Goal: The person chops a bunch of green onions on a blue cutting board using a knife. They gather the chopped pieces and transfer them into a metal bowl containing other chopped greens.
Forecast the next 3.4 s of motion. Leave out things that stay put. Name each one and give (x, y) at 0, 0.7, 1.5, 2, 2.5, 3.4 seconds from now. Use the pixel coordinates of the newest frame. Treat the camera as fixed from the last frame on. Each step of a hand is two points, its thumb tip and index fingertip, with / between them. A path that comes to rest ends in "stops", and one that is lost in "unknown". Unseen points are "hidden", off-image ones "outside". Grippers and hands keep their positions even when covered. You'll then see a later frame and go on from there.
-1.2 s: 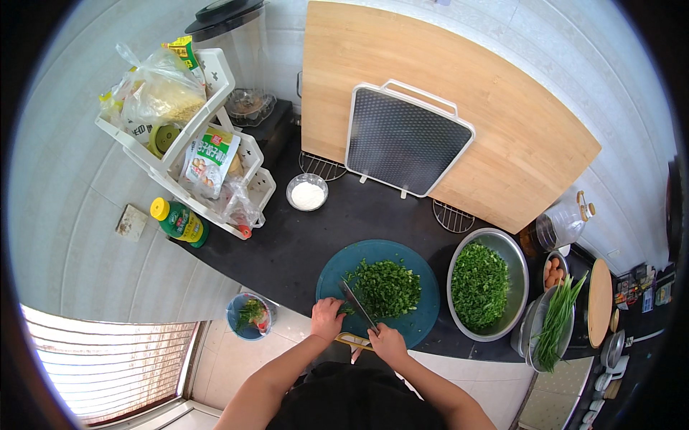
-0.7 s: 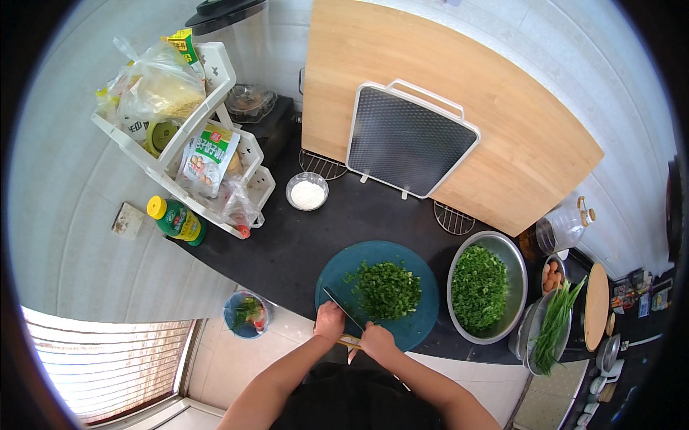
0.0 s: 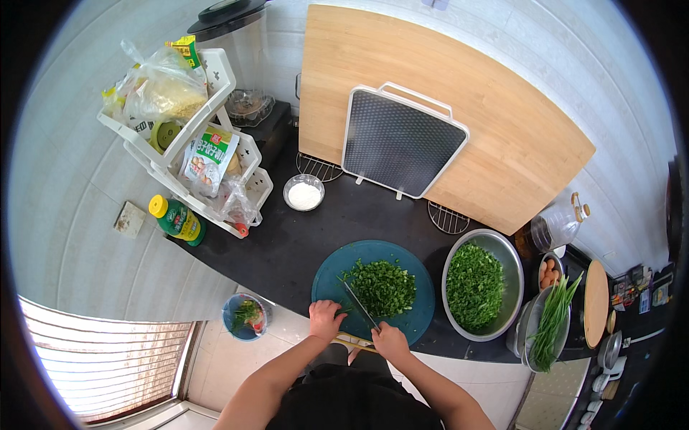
kitchen knife: (360, 303) (366, 292) (366, 289) (366, 304) (357, 319) (402, 310)
left hand: (344, 315)/(340, 309) (344, 311)/(342, 311) (341, 313)/(344, 308) (325, 298)/(327, 289) (323, 293)/(325, 287) (349, 306)/(352, 302)
right hand: (373, 330)/(380, 333) (373, 319)/(378, 322) (372, 318)/(376, 320) (376, 329)/(383, 332) (375, 339)/(381, 340) (404, 335)/(411, 340)

